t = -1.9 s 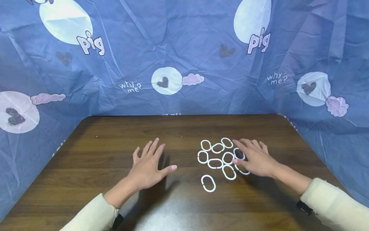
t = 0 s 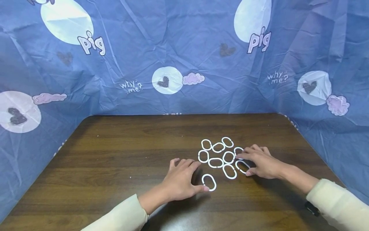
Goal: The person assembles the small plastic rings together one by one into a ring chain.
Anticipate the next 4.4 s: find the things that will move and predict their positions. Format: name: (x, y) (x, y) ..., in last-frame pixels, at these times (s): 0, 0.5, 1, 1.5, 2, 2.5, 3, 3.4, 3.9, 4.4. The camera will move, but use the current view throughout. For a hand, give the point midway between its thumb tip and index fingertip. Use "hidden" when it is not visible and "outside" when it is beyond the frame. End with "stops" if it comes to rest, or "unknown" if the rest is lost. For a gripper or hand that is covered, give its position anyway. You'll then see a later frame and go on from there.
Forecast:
white plastic ring: (209, 183) (209, 183) (209, 183) (209, 183) (210, 183) (210, 182) (210, 182) (209, 181) (207, 175) (193, 159)
white plastic ring: (243, 167) (243, 167) (243, 167) (243, 167) (243, 167) (243, 167) (245, 167) (246, 169) (244, 169) (233, 157)
left hand: (202, 172) (205, 177) (208, 178) (210, 178) (211, 181) (209, 180) (208, 181) (208, 181) (207, 172) (194, 154)
right hand: (236, 163) (236, 164) (235, 164) (235, 165) (235, 165) (235, 165) (236, 166) (237, 167) (236, 167) (227, 154)

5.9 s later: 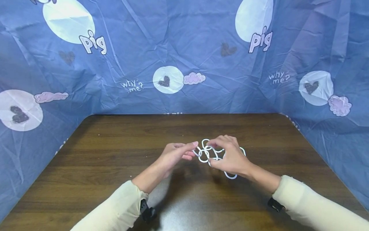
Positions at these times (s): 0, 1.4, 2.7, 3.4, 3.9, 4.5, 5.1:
white plastic ring: (210, 154) (205, 151) (202, 150) (199, 149) (198, 154) (197, 156) (197, 157)
right hand: (205, 151) (198, 147) (197, 149) (197, 147) (197, 147) (205, 139) (221, 140)

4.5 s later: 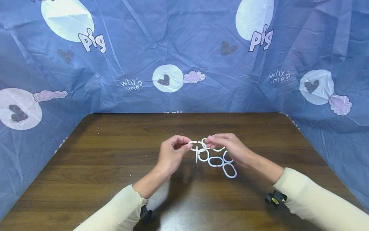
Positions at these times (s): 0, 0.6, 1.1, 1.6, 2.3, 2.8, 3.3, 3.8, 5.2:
white plastic ring: (240, 152) (240, 152) (240, 152) (240, 152) (240, 152) (241, 152) (241, 153) (239, 144) (209, 143)
right hand: (205, 139) (221, 140) (229, 141) (233, 147) (234, 149) (235, 151) (235, 151) (233, 142) (205, 143)

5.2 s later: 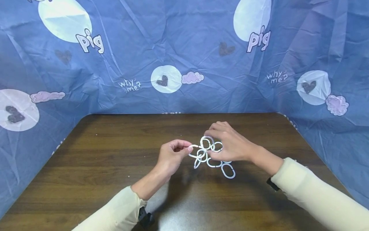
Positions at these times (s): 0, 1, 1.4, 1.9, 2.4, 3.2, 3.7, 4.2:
white plastic ring: (195, 151) (196, 152) (196, 149) (198, 151) (196, 153) (187, 150) stops
white plastic ring: (198, 161) (199, 163) (199, 158) (195, 161) (195, 165) (187, 156) stops
white plastic ring: (207, 143) (204, 142) (204, 139) (201, 137) (198, 141) (189, 137) (189, 139) (190, 140)
left hand: (190, 146) (190, 146) (187, 146) (188, 143) (192, 145) (181, 139) stops
right hand: (203, 143) (200, 143) (200, 138) (198, 137) (194, 141) (201, 135) (208, 138) (221, 136)

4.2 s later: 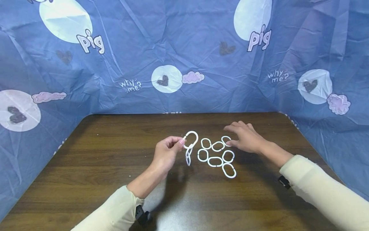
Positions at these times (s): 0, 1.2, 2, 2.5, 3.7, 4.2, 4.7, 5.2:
white plastic ring: (190, 151) (191, 152) (189, 152) (190, 153) (193, 154) (195, 156) stops
white plastic ring: (189, 158) (192, 162) (188, 160) (191, 161) (192, 162) (194, 164) stops
white plastic ring: (191, 140) (192, 140) (190, 141) (192, 141) (195, 143) stops
white plastic ring: (227, 141) (227, 141) (229, 142) (228, 135) (211, 127) (200, 125) (192, 133) (193, 139)
left hand: (183, 140) (184, 140) (181, 141) (183, 141) (187, 142) stops
right hand: (221, 136) (220, 139) (222, 141) (222, 134) (206, 125) (196, 123) (189, 130) (189, 137)

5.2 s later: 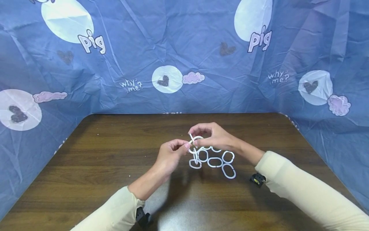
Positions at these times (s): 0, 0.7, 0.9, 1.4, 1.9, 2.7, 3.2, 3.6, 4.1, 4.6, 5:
white plastic ring: (196, 144) (195, 146) (195, 146) (200, 147) (195, 150) stops
white plastic ring: (193, 139) (200, 133) (199, 132) (198, 134) (195, 137) (192, 140) stops
right hand: (189, 138) (194, 132) (194, 131) (193, 132) (190, 136) (193, 132) (212, 136) (219, 147) (221, 155) stops

